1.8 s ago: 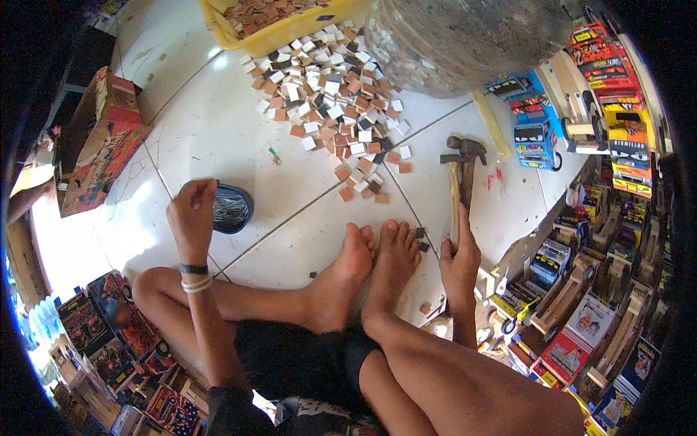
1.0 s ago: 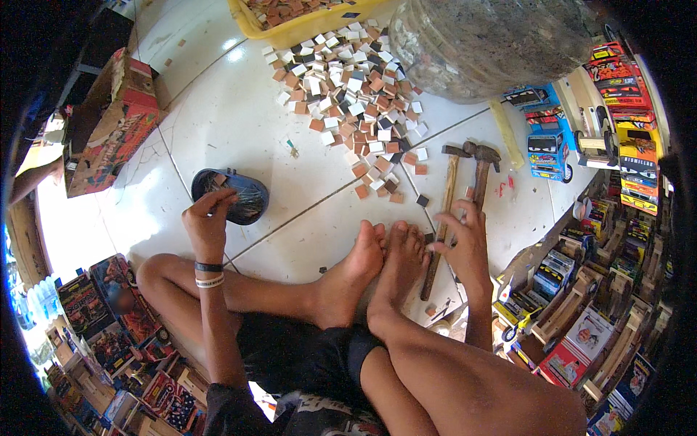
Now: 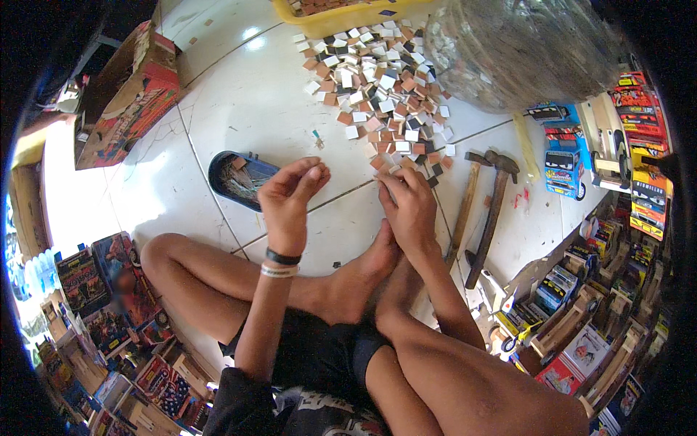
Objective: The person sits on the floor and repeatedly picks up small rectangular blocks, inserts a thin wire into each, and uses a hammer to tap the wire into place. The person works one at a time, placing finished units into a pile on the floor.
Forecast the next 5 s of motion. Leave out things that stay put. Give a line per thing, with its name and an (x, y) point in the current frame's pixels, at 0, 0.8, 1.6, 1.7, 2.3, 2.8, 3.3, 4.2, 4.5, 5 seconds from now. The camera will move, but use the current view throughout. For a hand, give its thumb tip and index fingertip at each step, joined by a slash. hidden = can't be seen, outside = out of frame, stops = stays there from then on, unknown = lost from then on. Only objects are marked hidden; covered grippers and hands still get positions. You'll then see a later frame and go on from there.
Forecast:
small hammer with light wooden handle: (464, 210) (464, 210) (464, 210) (464, 210) (467, 209) (387, 191) (362, 195) (379, 197) (382, 192) (380, 183)
small square block: (382, 174) (335, 154) (335, 153) (336, 153) (338, 154) (341, 153) (338, 157) (342, 149) (352, 149) (355, 147)
thin metal nail: (323, 167) (328, 143) (331, 147) (332, 149) (339, 148) (341, 147) (336, 152) (341, 140) (353, 143) (354, 142)
left hand: (314, 171)/(316, 162) (324, 143)/(322, 137) (324, 148)/(325, 141) (324, 150)/(326, 143) (329, 153)/(333, 149) (329, 154)/(335, 148) (329, 157)/(334, 151) (336, 141)/(336, 135) (346, 148)/(346, 143) (343, 150)/(345, 147)
right hand: (381, 187)/(380, 173) (343, 162)/(342, 150) (343, 163)/(341, 150) (344, 162)/(342, 148) (458, 234)/(473, 224) (416, 242)/(416, 206) (401, 237)/(394, 204) (405, 241)/(406, 203) (409, 238)/(412, 198) (415, 231)/(414, 191)

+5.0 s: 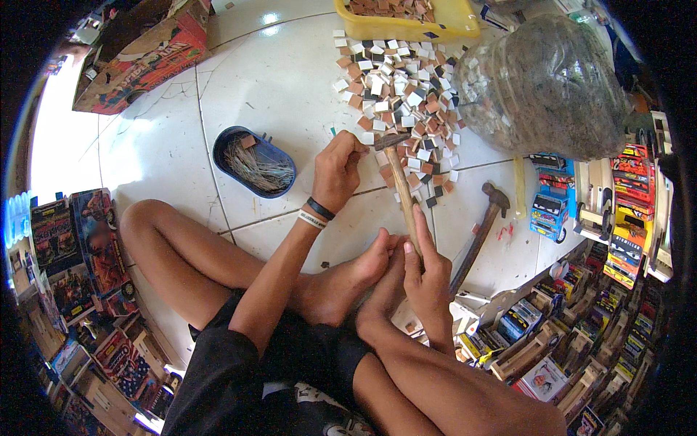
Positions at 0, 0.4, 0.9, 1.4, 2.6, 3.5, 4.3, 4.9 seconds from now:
small hammer with light wooden handle: (405, 195) (398, 193) (397, 188) (419, 196) (453, 240) stops
small square block: hidden hidden hidden hidden (432, 177) (343, 153) (342, 147) (342, 146)
thin metal nail: hidden hidden hidden hidden hidden (216, 137) (335, 129) (343, 134)
left hand: (354, 153)/(358, 150) (355, 151)/(356, 149) (356, 152)/(358, 149) (362, 144)/(364, 141) (250, 156)/(253, 145) (205, 139)/(209, 133) (326, 128)/(329, 121) (332, 127)/(334, 122)
right hand: (411, 244)/(418, 207) (407, 244)/(413, 207) (409, 245)/(413, 209) (421, 249)/(432, 214) (429, 183)/(441, 176) (343, 157)/(348, 153) (342, 152)/(345, 146) (344, 151)/(346, 145)

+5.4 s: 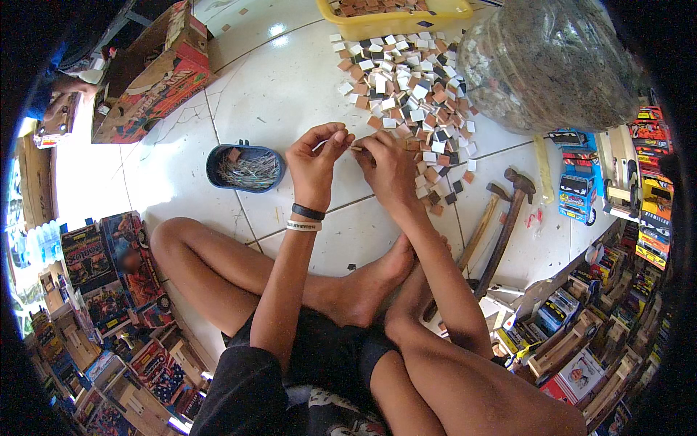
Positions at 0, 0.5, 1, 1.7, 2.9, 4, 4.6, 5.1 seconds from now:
small hammer with light wooden handle: (477, 232) (477, 232) (477, 232) (477, 232) (477, 232) (396, 187) (422, 171) (422, 181)
thin metal nail: (350, 134) (346, 135) (347, 136) (354, 140) (361, 143) (361, 142) (364, 142) (361, 135)
left hand: (341, 133)/(341, 126) (337, 133)/(338, 126) (339, 132)/(338, 127) (349, 137)/(349, 133) (349, 142)/(354, 138) (350, 147)/(357, 144) (352, 147)/(359, 144) (354, 138)/(358, 134)
right hand: (357, 152)/(360, 146) (357, 153)/(359, 144) (358, 153)/(360, 144) (359, 152)/(362, 145) (447, 190)/(465, 172) (429, 251)/(428, 211) (437, 259)/(442, 220) (442, 253)/(446, 216)

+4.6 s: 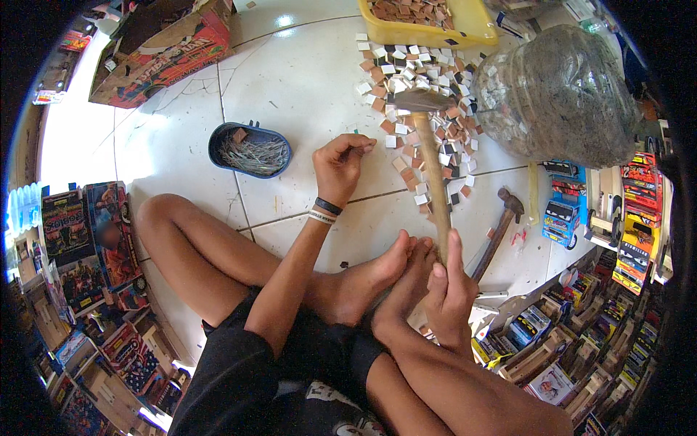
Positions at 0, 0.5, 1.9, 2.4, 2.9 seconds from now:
small hammer with light wooden handle: (436, 180) (429, 189) (484, 233) stops
small square block: hidden hidden (454, 133) (393, 143) (364, 148)
thin metal nail: hidden hidden (244, 139) (302, 137) (350, 134)
left hand: (360, 146)/(368, 144) (365, 138)/(370, 134) (238, 143)/(242, 139) (293, 133)/(295, 123) (345, 130)/(344, 124)
right hand: (434, 264)/(443, 228) (435, 259)/(443, 225) (447, 129)/(450, 125) (399, 134)/(394, 123) (366, 153)/(364, 144)

